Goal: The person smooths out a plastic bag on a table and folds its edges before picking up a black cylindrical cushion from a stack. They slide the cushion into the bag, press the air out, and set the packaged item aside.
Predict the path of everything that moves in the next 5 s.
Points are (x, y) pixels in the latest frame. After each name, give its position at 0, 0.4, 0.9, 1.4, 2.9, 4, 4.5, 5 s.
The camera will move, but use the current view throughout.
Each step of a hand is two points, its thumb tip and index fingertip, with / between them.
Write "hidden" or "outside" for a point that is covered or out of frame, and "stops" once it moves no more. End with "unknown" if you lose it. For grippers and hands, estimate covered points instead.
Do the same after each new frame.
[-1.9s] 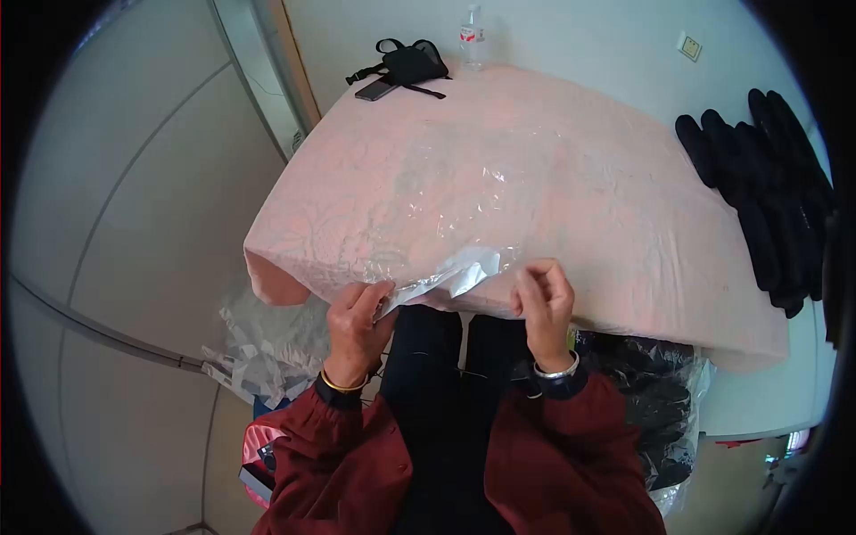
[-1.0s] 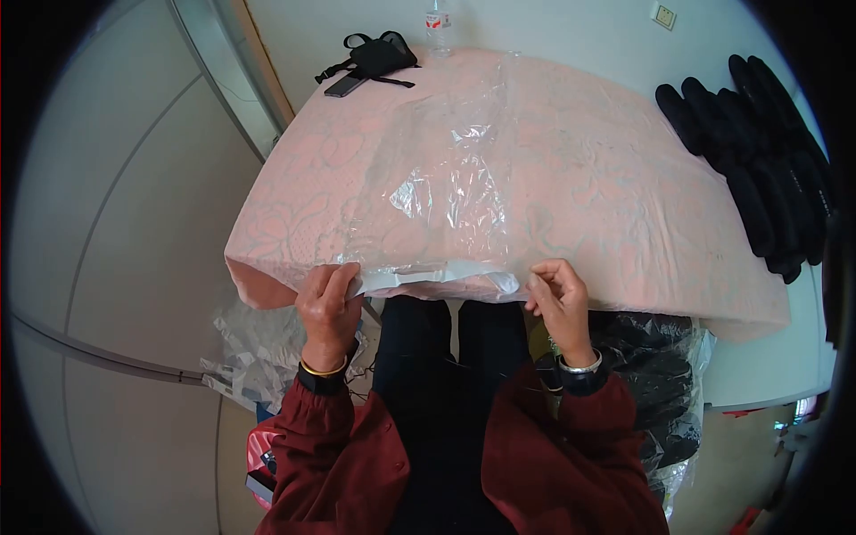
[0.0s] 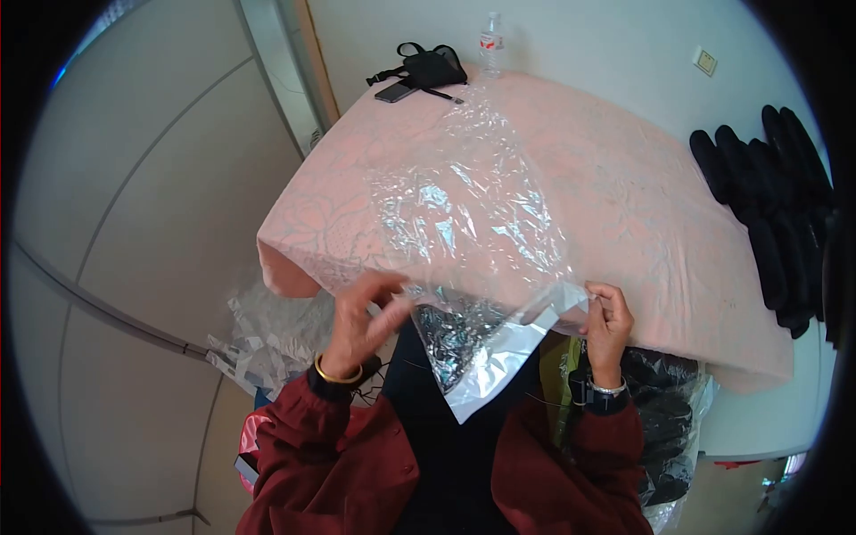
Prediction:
clear plastic bag with white handle strip: (475, 241) (465, 235) (452, 249) (471, 258) (471, 220) (459, 225) (462, 220) (479, 220)
left hand: (411, 306)/(404, 288) (381, 232)/(372, 244) (359, 249)/(358, 259) (381, 280)/(375, 284) (338, 269)/(314, 253) (327, 232)/(310, 204) (493, 339)/(496, 279) (387, 289)/(375, 246)
right hand: (593, 299)/(590, 291) (585, 299)/(579, 293) (626, 268)/(618, 255) (612, 327)/(640, 299) (544, 315)/(568, 272) (524, 322)/(550, 257) (527, 327)/(547, 265) (548, 323)/(574, 275)

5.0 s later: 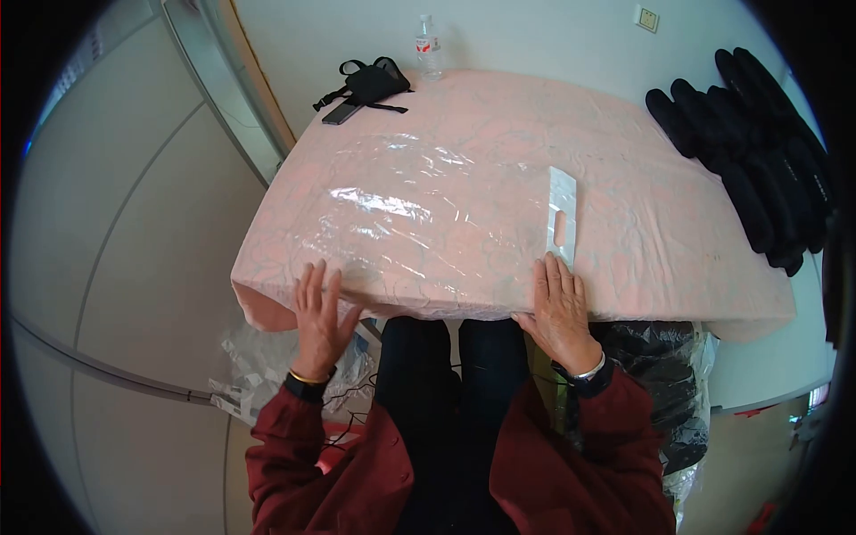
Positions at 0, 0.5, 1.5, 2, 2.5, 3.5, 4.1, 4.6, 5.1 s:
clear plastic bag with white handle strip: (431, 225) (426, 240) (462, 212) (466, 213) (472, 208) (434, 271) (459, 275) (453, 276) (491, 256)
left hand: (356, 307)/(336, 268) (433, 325)/(437, 313) (450, 334)/(439, 266) (393, 318)/(388, 258) (385, 303)/(402, 279) (346, 353)/(361, 352) (323, 319)/(324, 323) (327, 318)/(324, 323) (322, 292)/(322, 275)
right hand: (521, 312)/(538, 261) (463, 350)/(468, 320) (480, 314)/(497, 251) (535, 317)/(547, 260) (549, 324)/(540, 306) (522, 313)/(524, 315) (595, 274)/(573, 284) (608, 280)/(592, 287) (630, 278)/(618, 278)

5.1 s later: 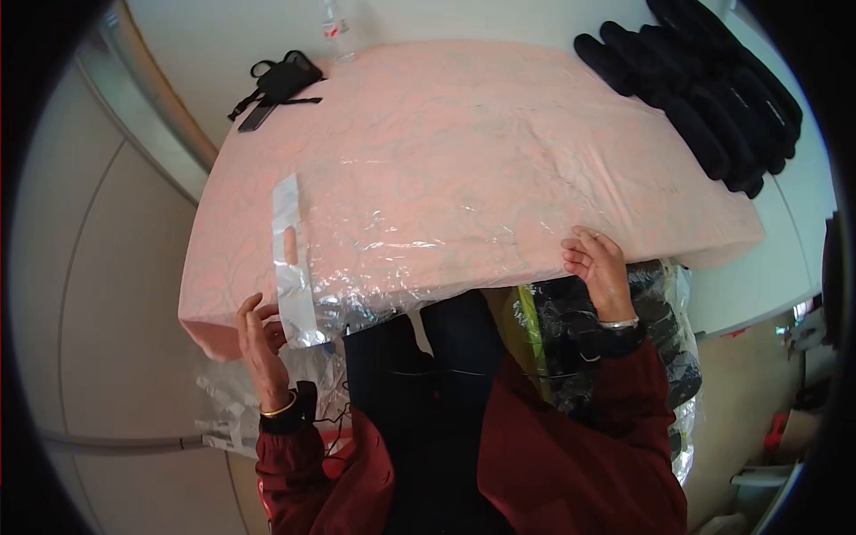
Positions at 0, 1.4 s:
clear plastic bag with white handle strip: (428, 234) (408, 214)
left hand: (262, 312)/(258, 295) (350, 276)/(338, 246)
right hand: (586, 229)/(573, 230) (352, 308)/(347, 250)

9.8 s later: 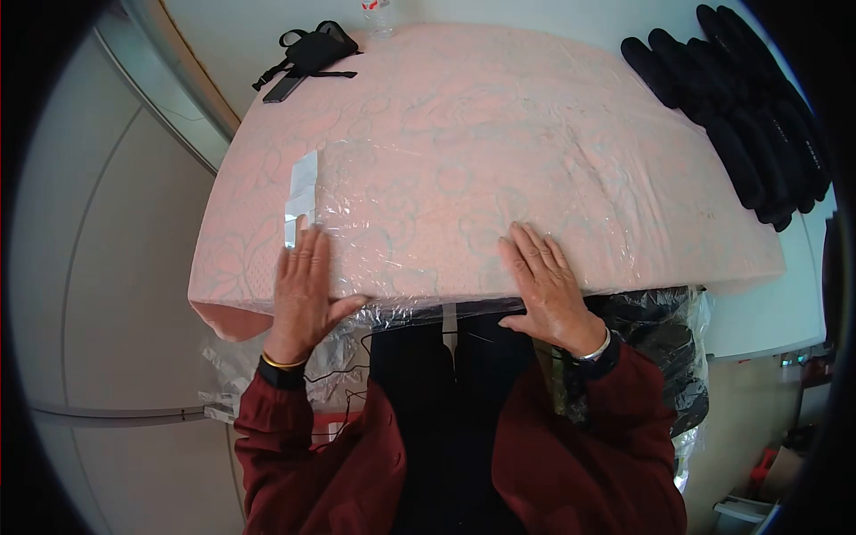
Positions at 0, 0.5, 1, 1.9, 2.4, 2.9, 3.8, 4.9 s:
clear plastic bag with white handle strip: (439, 221) (456, 238) (439, 239) (462, 216) (449, 197) (445, 216) (487, 219) (432, 214)
left hand: (367, 300)/(319, 233) (356, 326)/(316, 248) (285, 304)/(283, 281) (405, 321)/(397, 292) (413, 309)/(380, 244) (372, 330)/(345, 284) (468, 394)/(466, 354) (356, 299)/(354, 288)
right hand: (509, 319)/(507, 241) (568, 296)/(581, 246) (588, 264)/(598, 229) (529, 320)/(548, 272) (497, 320)/(503, 247) (544, 300)/(557, 243) (501, 342)/(479, 314) (611, 265)/(625, 236)

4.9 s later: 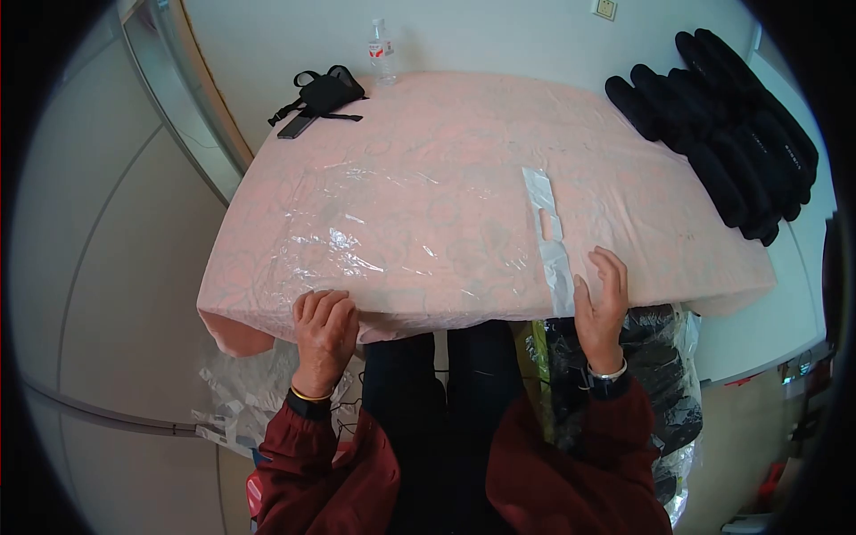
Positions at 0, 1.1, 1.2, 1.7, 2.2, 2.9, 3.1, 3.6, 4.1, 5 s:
clear plastic bag with white handle strip: (421, 241) (412, 235) (413, 237) (409, 243) (414, 244) (431, 244) (433, 242) (438, 242) (402, 253) (399, 253)
left hand: (352, 313)/(351, 302) (316, 304)/(282, 255) (319, 305)/(285, 255) (413, 303)/(420, 274) (275, 306)/(280, 283) (430, 356)/(404, 279) (472, 354)/(454, 281) (332, 319)/(295, 270) (439, 352)/(417, 287) (307, 295)/(275, 255)
right hand: (581, 281)/(592, 253) (484, 317)/(489, 256) (482, 316)/(486, 258) (491, 305)/(474, 274) (491, 305)/(473, 273) (484, 307)/(489, 263) (480, 319)/(488, 265) (508, 318)/(524, 251) (465, 357)/(476, 292) (481, 321)/(502, 257)

